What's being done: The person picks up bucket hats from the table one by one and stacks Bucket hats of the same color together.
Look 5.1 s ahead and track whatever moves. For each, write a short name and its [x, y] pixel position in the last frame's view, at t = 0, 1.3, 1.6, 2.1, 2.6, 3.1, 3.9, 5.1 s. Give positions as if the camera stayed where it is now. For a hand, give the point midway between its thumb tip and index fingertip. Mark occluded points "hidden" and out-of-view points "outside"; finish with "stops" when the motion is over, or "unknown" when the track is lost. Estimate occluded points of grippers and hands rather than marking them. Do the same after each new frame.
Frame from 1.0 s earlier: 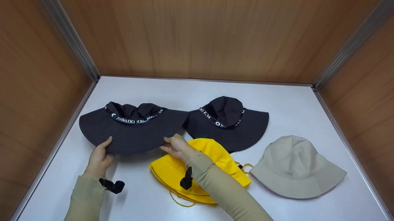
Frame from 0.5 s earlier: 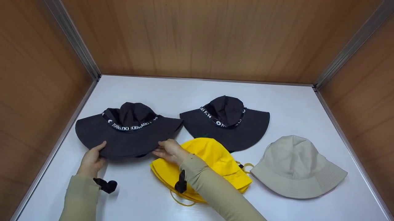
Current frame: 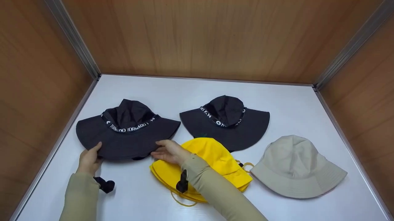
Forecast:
black bucket hat with lettered band: [226, 122] [226, 122] [226, 122] [226, 122] [226, 122] [226, 122] [225, 121] [233, 114]
left hand: [95, 142] [111, 130] [142, 128] [180, 134] [186, 143] stops
right hand: [154, 143] [185, 130] [199, 130] [222, 136] [247, 128] [257, 123] [255, 127] [259, 119]

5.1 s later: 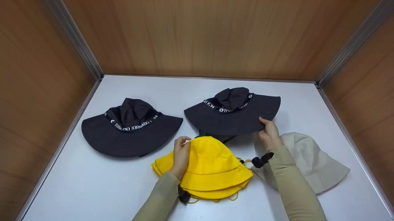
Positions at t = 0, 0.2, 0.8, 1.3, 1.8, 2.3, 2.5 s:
black bucket hat with lettered band: [233, 112] [240, 107] [245, 97] [228, 97] [219, 100] [217, 102] [211, 102]
left hand: [187, 141] [187, 141] [183, 123] [185, 108] [190, 115] [191, 118] [187, 116]
right hand: [260, 116] [265, 112] [270, 106] [261, 104] [254, 108] [248, 113] [247, 115]

